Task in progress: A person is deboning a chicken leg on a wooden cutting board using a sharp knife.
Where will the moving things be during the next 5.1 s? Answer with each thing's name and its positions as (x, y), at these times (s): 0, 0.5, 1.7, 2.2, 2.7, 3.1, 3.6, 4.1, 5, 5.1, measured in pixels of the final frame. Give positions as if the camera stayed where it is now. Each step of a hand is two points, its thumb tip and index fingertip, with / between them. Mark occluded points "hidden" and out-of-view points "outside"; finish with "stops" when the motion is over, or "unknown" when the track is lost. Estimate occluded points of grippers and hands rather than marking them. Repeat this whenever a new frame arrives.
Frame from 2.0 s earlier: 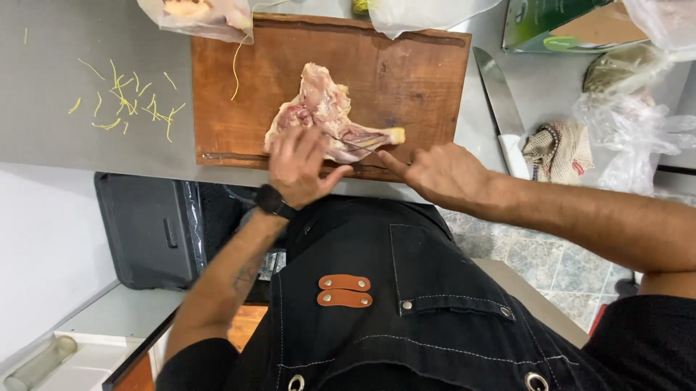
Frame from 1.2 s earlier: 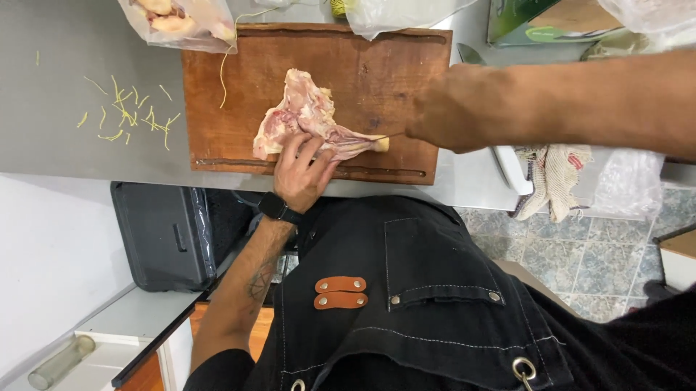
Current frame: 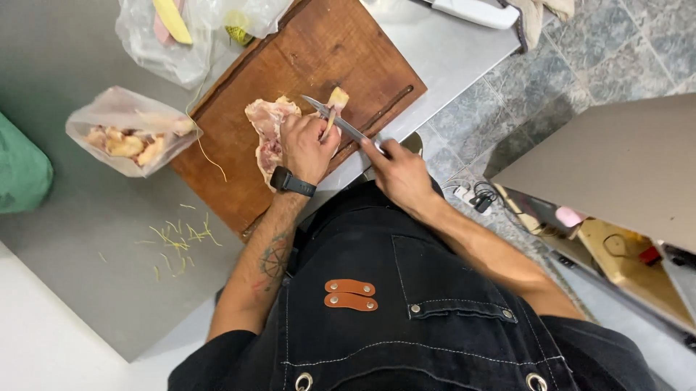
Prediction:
raw chicken leg: (276, 133) (279, 127) (278, 130) (303, 145) (239, 95) (274, 84) (269, 88) (270, 93) (290, 127) (295, 130)
narrow boning knife: (346, 127) (339, 114) (340, 148) (376, 111) (381, 70) (369, 75) (310, 115) (310, 129) (363, 79) (358, 91)
left hand: (332, 127)/(324, 136) (335, 125)/(322, 132) (319, 142)/(303, 136) (303, 118)/(290, 108) (245, 87)/(234, 76) (295, 112)/(276, 92) (277, 107)/(270, 110) (273, 122)/(267, 129) (254, 179)/(250, 177) (271, 174)/(262, 173)
right hand: (377, 159)/(365, 145) (357, 142)/(354, 138) (363, 182)/(353, 164) (387, 142)/(387, 125) (405, 107)/(401, 90) (402, 105)/(393, 92) (349, 144)/(325, 119) (348, 161)/(328, 135) (394, 98)/(387, 84) (386, 97)/(377, 89)

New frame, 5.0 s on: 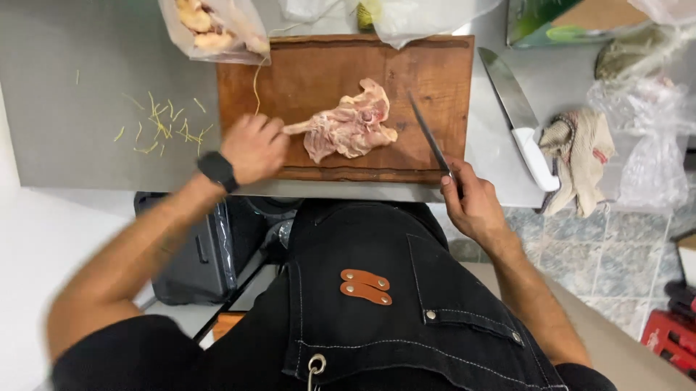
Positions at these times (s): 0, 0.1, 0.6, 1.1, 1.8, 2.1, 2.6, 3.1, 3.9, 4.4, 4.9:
raw chicken leg: (348, 127) (349, 131) (347, 132) (347, 129) (350, 121) (345, 103) (360, 112) (362, 110) (359, 104) (356, 104) (348, 104)
narrow boning knife: (434, 146) (423, 151) (340, 108) (368, 100) (425, 138) (454, 143) (430, 140) (369, 113) (363, 121) (362, 131) (354, 138)
left hand: (287, 143)/(284, 138) (302, 149)/(295, 141) (300, 105)/(297, 105) (300, 116)/(302, 101) (317, 145)/(316, 140) (324, 167)/(329, 148) (359, 172)/(356, 160) (339, 125)/(340, 119) (339, 133)/(337, 124) (339, 133)/(337, 124) (331, 129)/(337, 119)
right hand: (444, 180)/(446, 164) (440, 174)/(437, 162) (393, 95)/(349, 100) (440, 91)/(395, 92) (446, 177)/(437, 153) (471, 182)/(466, 152) (463, 172)/(447, 147) (401, 142)/(380, 118) (385, 156)/(375, 144) (378, 165)/(385, 168) (369, 159)/(371, 160)

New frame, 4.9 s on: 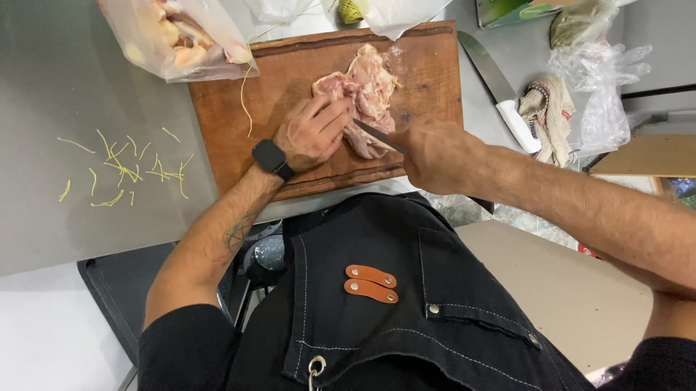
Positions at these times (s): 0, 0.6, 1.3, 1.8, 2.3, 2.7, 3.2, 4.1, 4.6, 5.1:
raw chicken leg: (362, 101) (361, 102) (372, 103) (378, 103) (401, 117) (390, 131) (382, 127) stops
narrow boning knife: (380, 136) (379, 132) (442, 127) (492, 128) (511, 128) (469, 131) (427, 146) (413, 143) (431, 138) (426, 145)
left hand: (345, 131)/(346, 119) (344, 136)/(340, 129) (355, 107)/(342, 107) (349, 112)/(337, 113) (381, 114)/(366, 103) (384, 114)/(370, 105) (364, 124)/(356, 98) (357, 126)/(353, 96) (361, 123)/(358, 109) (367, 113)/(360, 109)
right hand: (402, 154)/(400, 155) (405, 168)/(400, 162) (452, 159)/(446, 147) (505, 160)/(498, 134) (526, 154)/(514, 135) (499, 159)/(487, 150) (447, 174)/(441, 166) (436, 169)/(426, 159) (457, 175)/(448, 155) (441, 179)/(437, 167)

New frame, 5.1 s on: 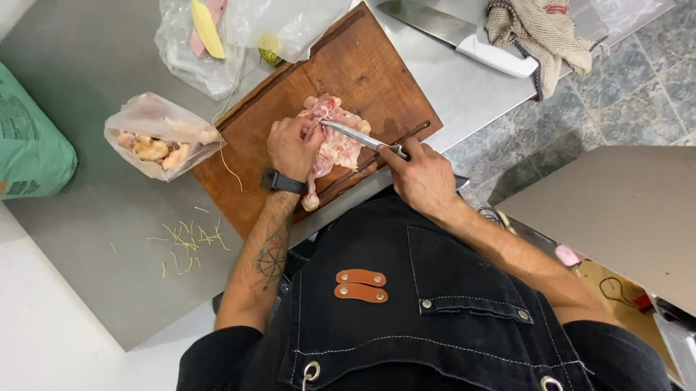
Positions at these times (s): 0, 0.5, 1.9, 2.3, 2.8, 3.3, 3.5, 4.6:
raw chicken leg: (332, 136) (328, 137) (324, 135) (322, 141) (315, 140) stops
narrow boning knife: (362, 138) (319, 112) (319, 142) (313, 151) (295, 159) (299, 159) (293, 152) (298, 161)
left hand: (319, 129)/(311, 129) (319, 131)/(314, 128) (293, 118)/(292, 112) (278, 118)/(276, 115) (268, 122)/(269, 121) (263, 127)/(266, 129) (258, 129)/(265, 126) (254, 142)/(265, 138)
right hand: (393, 162)/(384, 153) (348, 140)/(339, 129) (326, 153)/(312, 140) (327, 179)/(314, 168) (322, 210)/(310, 171) (324, 210)/(312, 176) (319, 207)/(306, 171) (319, 217)/(312, 184)

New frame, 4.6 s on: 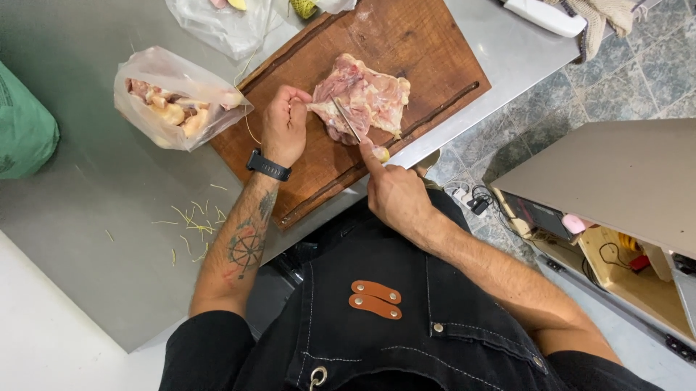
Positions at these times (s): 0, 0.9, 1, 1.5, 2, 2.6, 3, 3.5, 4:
narrow boning knife: (349, 123) (352, 109) (347, 106) (348, 125) (349, 131) (350, 144) (360, 153) (398, 142) (473, 100)
left hand: (296, 102)/(307, 98) (299, 118)/(297, 114) (301, 120)/(299, 117) (295, 119)/(293, 116) (289, 117)/(287, 113) (284, 129)/(283, 126) (277, 124)/(275, 121) (342, 127)/(339, 126) (340, 102)/(315, 103)
right hand: (373, 184)/(363, 149) (392, 116)/(366, 104) (389, 121)/(367, 110) (374, 165)/(359, 136) (384, 167)/(366, 151) (378, 189)/(365, 164) (398, 199)/(383, 176) (427, 187)/(416, 158) (487, 142)/(481, 109)

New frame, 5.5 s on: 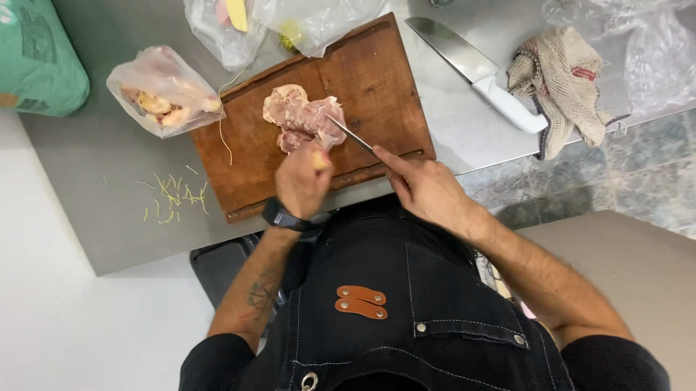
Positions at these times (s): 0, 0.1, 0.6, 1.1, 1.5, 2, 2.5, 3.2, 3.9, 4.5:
narrow boning knife: (356, 138) (343, 145) (347, 140) (369, 142) (357, 149) (345, 150) (336, 151) (302, 163) (324, 153) (349, 158)
left hand: (324, 158)/(322, 151) (335, 165)/(334, 157) (341, 157)/(339, 167) (349, 175)/(345, 174) (327, 156)/(304, 156) (323, 166)/(308, 177) (325, 167)/(312, 180) (319, 169)/(311, 186) (324, 171)/(314, 192) (327, 173)/(316, 192)
right hand: (395, 176)/(377, 148) (391, 175)/(368, 153) (399, 154)/(369, 141) (413, 162)/(383, 146) (402, 167)/(374, 152) (392, 154)/(354, 145) (382, 159)/(345, 148) (345, 144)/(350, 146) (376, 153)/(368, 150) (396, 164)/(366, 149)

